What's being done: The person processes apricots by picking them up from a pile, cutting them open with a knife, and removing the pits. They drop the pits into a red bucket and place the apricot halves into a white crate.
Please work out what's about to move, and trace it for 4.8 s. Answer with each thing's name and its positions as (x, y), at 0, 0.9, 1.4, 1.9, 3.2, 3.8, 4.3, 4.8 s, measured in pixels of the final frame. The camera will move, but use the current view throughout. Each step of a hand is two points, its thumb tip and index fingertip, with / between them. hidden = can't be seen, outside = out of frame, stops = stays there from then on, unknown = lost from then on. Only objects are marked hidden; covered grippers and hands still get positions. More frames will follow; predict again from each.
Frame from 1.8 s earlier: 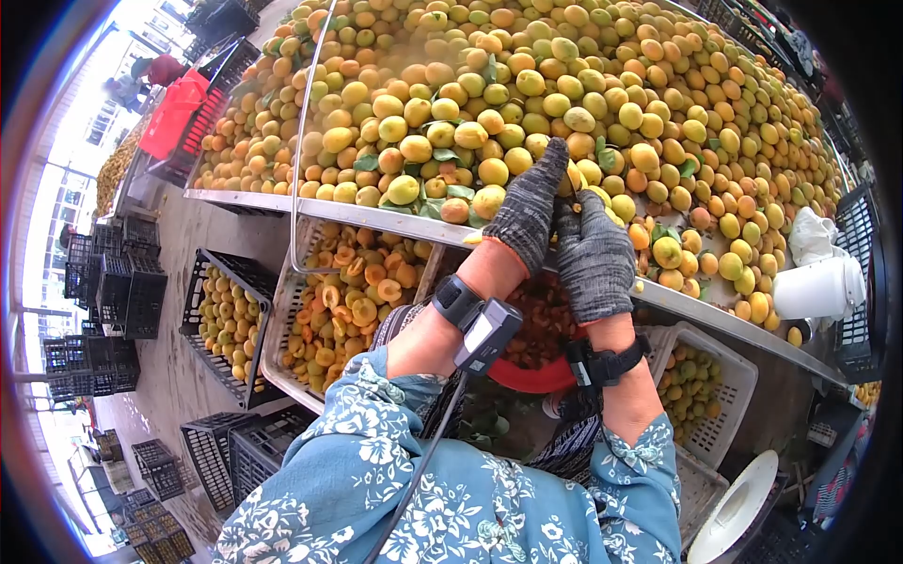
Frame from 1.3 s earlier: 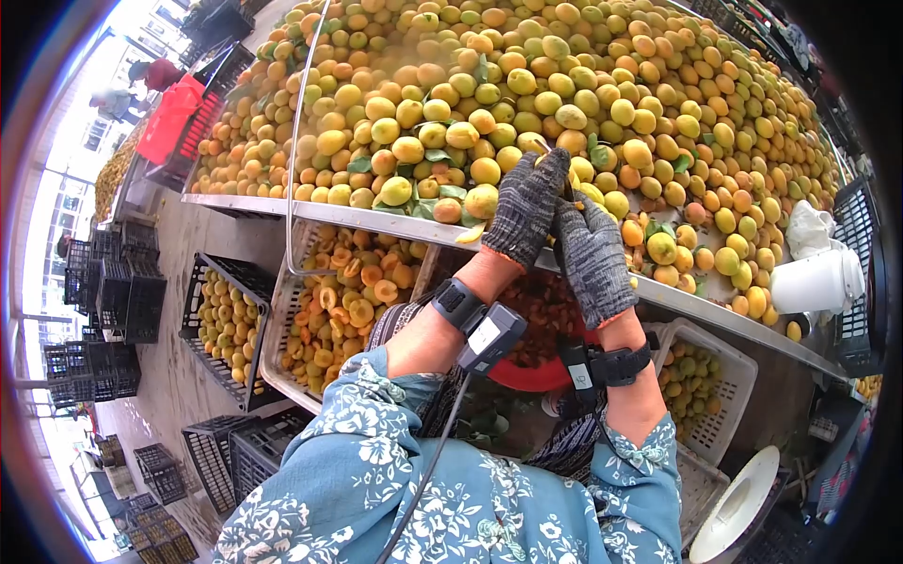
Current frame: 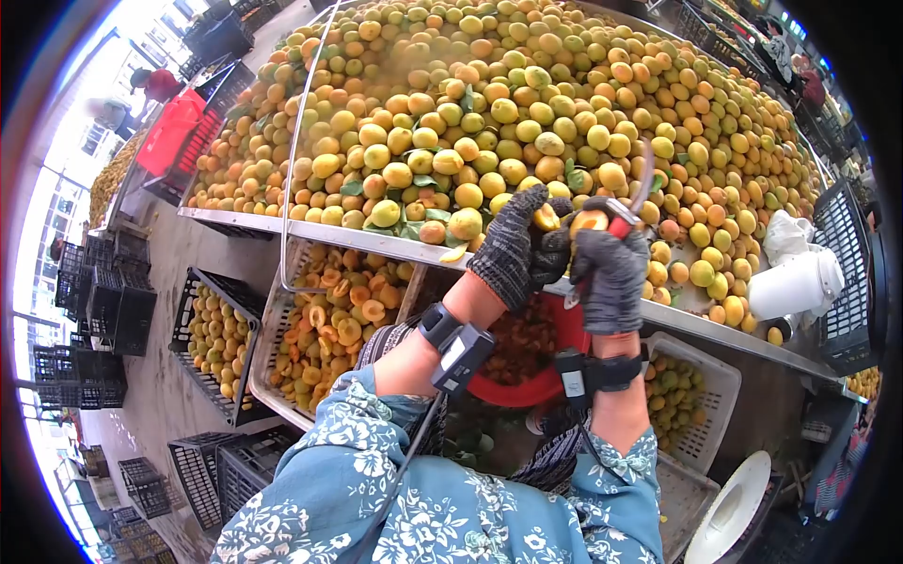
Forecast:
curved knife with red handle: (626, 216) (628, 228) (708, 228) (707, 213) (712, 221) (714, 221) (720, 224) (705, 218)
orange-yellow apricot: (567, 220) (546, 241) (588, 272) stops
left hand: (541, 186)/(563, 206) (549, 208)/(573, 220) (589, 233)/(611, 246) (595, 253)/(605, 251) (602, 234)/(609, 241) (597, 270)/(608, 235) (596, 275)/(609, 231) (594, 258)/(605, 240)
right hand: (584, 230)/(590, 207) (583, 242)/(587, 213) (698, 208)/(685, 207) (677, 191)/(671, 191) (690, 196)/(680, 190) (676, 196)/(675, 192) (689, 198)/(683, 194) (670, 195)/(667, 190)

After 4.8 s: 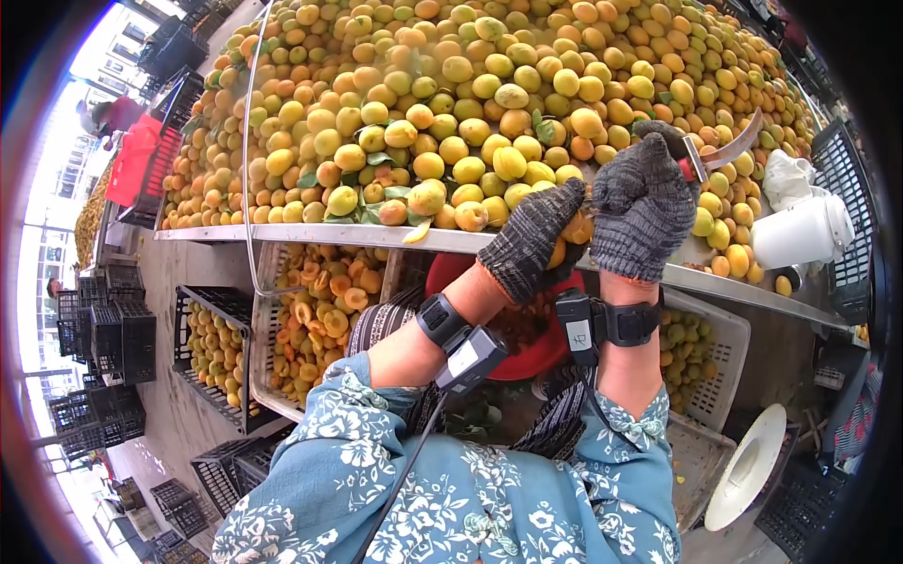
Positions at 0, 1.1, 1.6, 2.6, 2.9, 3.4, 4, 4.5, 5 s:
curved knife with red handle: (698, 165) (548, 178) (530, 255) (753, 260) (752, 243) (684, 167) (537, 168) (512, 182) (514, 182)
orange-yellow apricot: (571, 234) (529, 185) (401, 203) hidden hidden hidden hidden hidden hidden
large yellow apricot: hidden hidden hidden hidden hidden (642, 181) (440, 148) (459, 151) (475, 160)
left hand: (572, 219)/(582, 198) (516, 148)/(535, 154) (393, 151)/(423, 171) (551, 192)/(559, 178) (560, 195)/(563, 190) (538, 170)/(553, 160) (440, 166)/(454, 112) (450, 147)/(483, 124) (475, 152)/(489, 133)
right hand: (651, 139)/(648, 133) (520, 192)/(526, 172) (518, 288)/(510, 271) (739, 273)/(753, 261) (732, 252)/(746, 242) (676, 176)/(645, 168) (536, 179)/(528, 185) (507, 197)/(504, 201) (510, 200)/(505, 195)

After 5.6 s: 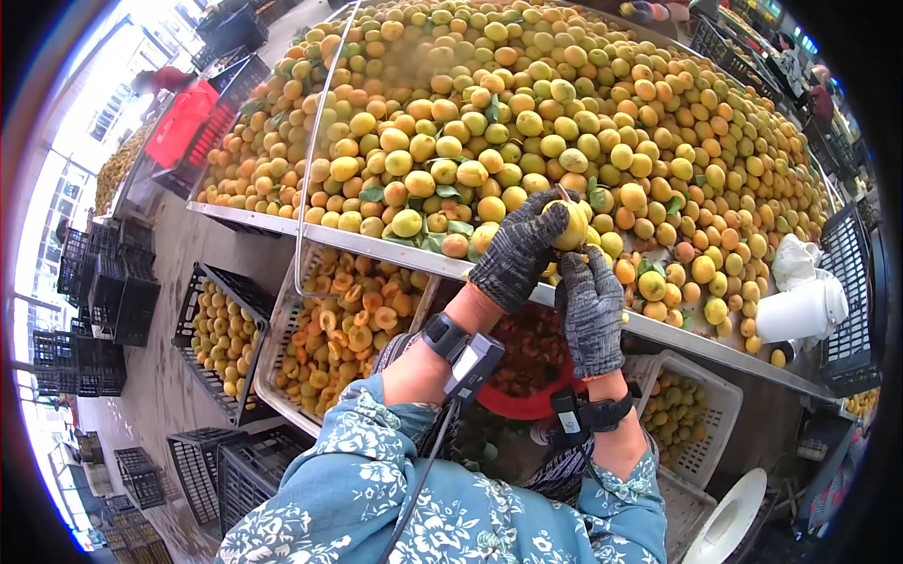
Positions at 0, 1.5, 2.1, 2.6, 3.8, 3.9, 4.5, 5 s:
curved knife with red handle: (577, 247) (586, 231) (586, 237) (586, 247) (577, 258) (576, 256) (585, 249) (582, 238)
left hand: (565, 215)/(577, 198) (568, 212)/(572, 202) (549, 218)/(566, 218) (553, 202)/(570, 202) (554, 207)/(570, 217) (547, 205)/(563, 215) (560, 223)/(572, 203) (548, 196)/(579, 219)
right hand: (566, 258)/(566, 246) (579, 253)/(573, 242) (577, 251)/(568, 243) (579, 264)/(583, 256) (565, 264)/(572, 251) (564, 262)/(571, 252) (580, 265)/(580, 255) (572, 252)/(571, 242)

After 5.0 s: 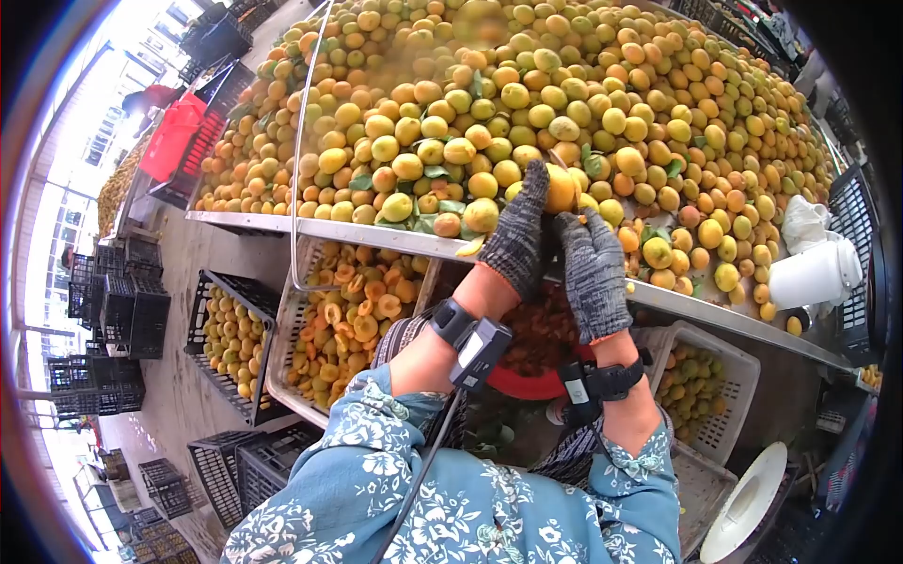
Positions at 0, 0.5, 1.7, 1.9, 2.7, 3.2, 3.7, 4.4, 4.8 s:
curved knife with red handle: (576, 204) (573, 224) (581, 213) (583, 211) (571, 208) (563, 204) (558, 195) (568, 197) (559, 211)
large yellow apricot: (557, 189) (560, 197) (562, 192) (547, 184) (541, 183) (539, 185) (538, 185) (541, 183) (532, 189)
left hand: (534, 163)/(570, 185) (549, 175)/(561, 173) (552, 200)/(566, 185) (573, 189)/(558, 174) (569, 198)/(552, 174) (556, 168)/(554, 173) (565, 207)/(549, 161) (561, 211)/(554, 164) (559, 224)/(551, 170)
right hand: (565, 220)/(564, 210) (560, 234)/(576, 216) (577, 256)/(569, 229) (585, 225)/(575, 223) (562, 219)/(551, 213) (559, 221)/(555, 214) (558, 226)/(562, 206) (565, 230)/(567, 208) (552, 238)/(561, 218)

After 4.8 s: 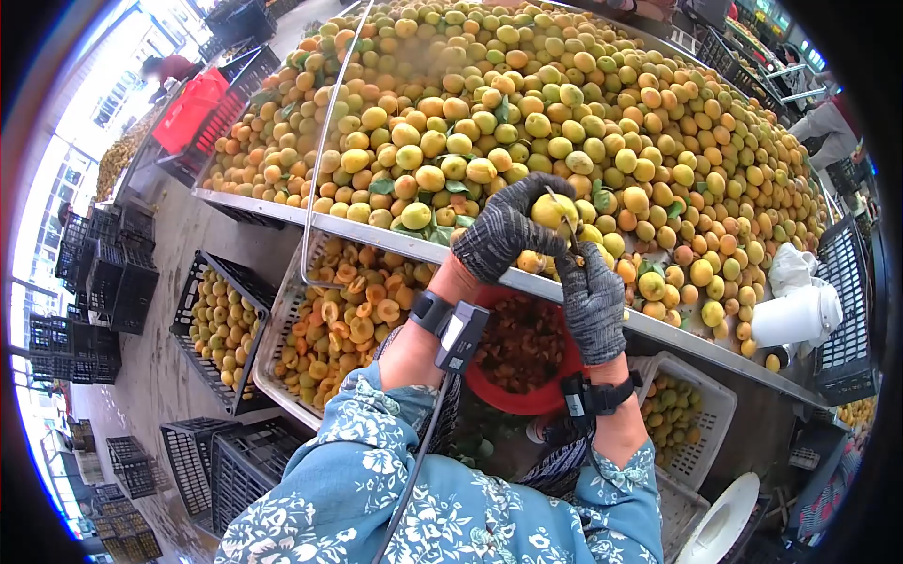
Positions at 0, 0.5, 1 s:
left hand: (576, 249)/(573, 201) (574, 234)/(572, 190) (574, 229)/(567, 191)

